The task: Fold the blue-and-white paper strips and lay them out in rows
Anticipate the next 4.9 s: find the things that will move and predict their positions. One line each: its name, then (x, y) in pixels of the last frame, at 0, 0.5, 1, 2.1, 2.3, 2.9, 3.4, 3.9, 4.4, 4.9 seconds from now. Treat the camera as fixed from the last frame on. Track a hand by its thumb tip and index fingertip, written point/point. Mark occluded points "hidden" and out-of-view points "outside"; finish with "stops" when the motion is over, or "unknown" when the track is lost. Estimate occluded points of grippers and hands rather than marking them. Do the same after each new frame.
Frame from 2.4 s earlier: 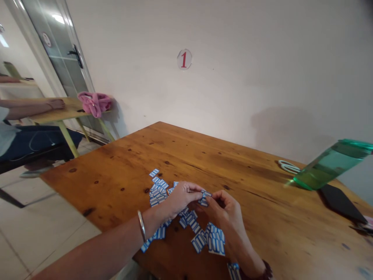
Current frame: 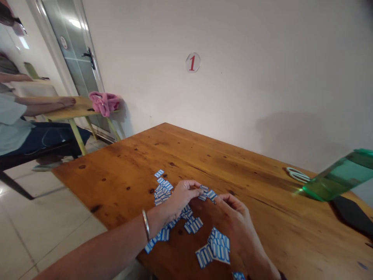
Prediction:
small stack of blue-and-white paper strips: (203, 191) (208, 194) (208, 195) (210, 199) (211, 199) (210, 198) (211, 197) (208, 195) (175, 162) (168, 158)
pile of loose blue-and-white paper strips: (178, 216) (178, 216) (178, 216) (178, 216) (178, 216) (178, 216) (178, 216) (178, 216) (178, 216) (169, 212)
left hand: (209, 193)/(206, 192) (208, 196)/(207, 192) (210, 198)/(210, 198) (212, 198)/(212, 201) (215, 199)/(213, 203) (213, 200)/(211, 199) (216, 202)/(213, 198) (211, 195)/(207, 193) (175, 162)/(174, 160) (166, 161)/(165, 156)
right hand: (216, 197)/(218, 204) (211, 198)/(214, 206) (208, 198)/(212, 211) (213, 197)/(214, 204) (213, 197)/(214, 204) (213, 197)/(214, 205) (213, 196)/(213, 204) (213, 198)/(210, 198) (209, 203)/(202, 192) (198, 203)/(178, 196)

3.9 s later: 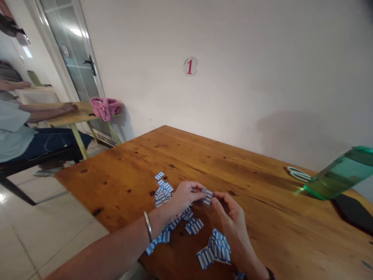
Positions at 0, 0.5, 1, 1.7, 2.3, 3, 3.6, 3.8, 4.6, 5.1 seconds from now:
small stack of blue-and-white paper strips: (207, 195) (175, 163) (168, 159) (154, 154) (154, 154) (157, 154) (160, 155) (157, 155) (165, 158) (183, 170)
pile of loose blue-and-white paper strips: (177, 219) (177, 219) (170, 213) (164, 214) (173, 219) (184, 213) (181, 213) (183, 213) (181, 210) (188, 211)
left hand: (211, 195)/(207, 193) (175, 163)/(174, 161) (166, 162)/(165, 158) (154, 159)/(152, 153) (155, 159)/(152, 152) (157, 160)/(155, 151) (159, 160)/(157, 152) (158, 159)/(156, 151) (165, 163)/(165, 157) (181, 173)/(182, 170)
right hand: (212, 198)/(210, 198) (209, 204)/(202, 193) (198, 204)/(178, 197) (173, 195)/(162, 184) (174, 195)/(170, 184) (212, 212)/(193, 197) (196, 239)/(185, 215) outside/(151, 244) (198, 234)/(190, 219) (222, 208)/(217, 192)

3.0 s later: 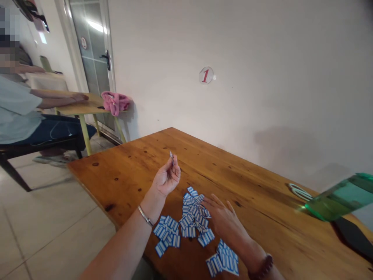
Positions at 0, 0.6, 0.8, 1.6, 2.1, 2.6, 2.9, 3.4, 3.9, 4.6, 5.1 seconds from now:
small stack of blue-and-white paper strips: (171, 156) (174, 158) (171, 158) (178, 161) (195, 176) (195, 177) (193, 173) (190, 172) (170, 158) (171, 160) (203, 172)
left hand: (170, 162)/(171, 154) (172, 163)/(173, 155) (170, 162)/(172, 154) (177, 167)/(180, 161) (192, 178)/(194, 175) (193, 178)/(195, 176) (193, 176)/(193, 172) (192, 175)/(190, 171) (171, 159)/(170, 155) (174, 161)/(172, 156) (204, 173)/(201, 171)
right hand: (220, 221)/(200, 203) (204, 245)/(193, 220) outside/(160, 246) (207, 241)/(198, 224) (232, 218)/(227, 201) (302, 226)/(319, 226) (253, 217)/(249, 210) (227, 220)/(218, 216) (202, 196)/(189, 189) (183, 210)/(180, 200) (230, 215)/(224, 216)

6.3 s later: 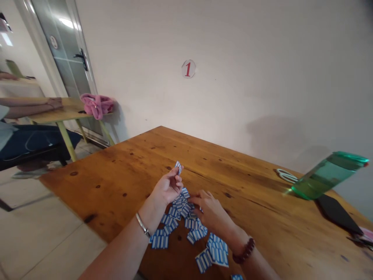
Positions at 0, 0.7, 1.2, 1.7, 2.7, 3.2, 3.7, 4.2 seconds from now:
small stack of blue-and-white paper strips: (179, 168) (180, 167) (173, 163) (171, 163) (208, 194) (210, 198) (211, 200) (214, 200)
pile of loose blue-and-white paper strips: (184, 213) (184, 213) (184, 213) (172, 223) (203, 221) stops
left hand: (179, 171)/(177, 167) (180, 170)/(179, 166) (172, 166)/(172, 161) (171, 165)/(170, 158) (211, 195)/(210, 198) (212, 199)/(211, 203) stops
right hand: (197, 208)/(188, 204) (200, 212)/(192, 208) (174, 212)/(168, 210) (175, 213)/(167, 213) (217, 200)/(218, 203) (215, 199)/(217, 203) (214, 199)/(214, 203) (219, 198)/(219, 203)

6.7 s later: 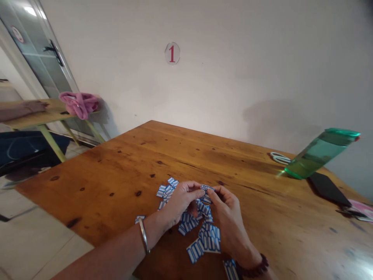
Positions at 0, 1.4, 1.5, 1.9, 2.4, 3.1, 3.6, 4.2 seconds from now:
small stack of blue-and-white paper strips: (206, 191) (171, 164) (171, 164) (166, 160) (164, 159) (174, 166) (197, 185) (201, 188)
left hand: (208, 192)/(205, 194) (173, 165)/(167, 165) (173, 165)/(167, 165) (168, 162)/(165, 162) (166, 162)/(162, 161) (176, 166)/(171, 167) (200, 185)/(200, 189) (204, 189)/(202, 196)
right hand: (208, 189)/(207, 194) (201, 211)/(191, 204) (201, 213)/(191, 204) (193, 206)/(182, 205) (174, 201)/(171, 197) (192, 188)/(192, 189) (208, 190)/(210, 194) (207, 188)/(210, 196)

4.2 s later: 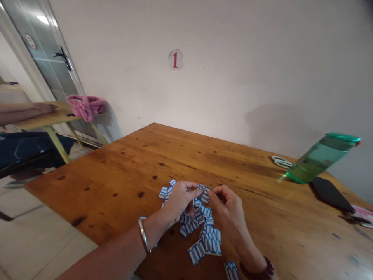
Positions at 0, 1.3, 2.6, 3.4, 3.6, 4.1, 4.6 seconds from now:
small stack of blue-and-white paper strips: (203, 190) (207, 191) (210, 190) (219, 200) stops
left hand: (206, 190)/(204, 198) (208, 193)/(204, 185) (206, 190)/(202, 189) (209, 211)/(212, 191) (211, 215)/(212, 192) stops
right hand: (209, 190)/(211, 198) (209, 192)/(208, 196) (212, 189)/(212, 195) (226, 199)/(223, 202) (224, 199)/(221, 201) (222, 200)/(220, 203) (221, 199)/(219, 204)

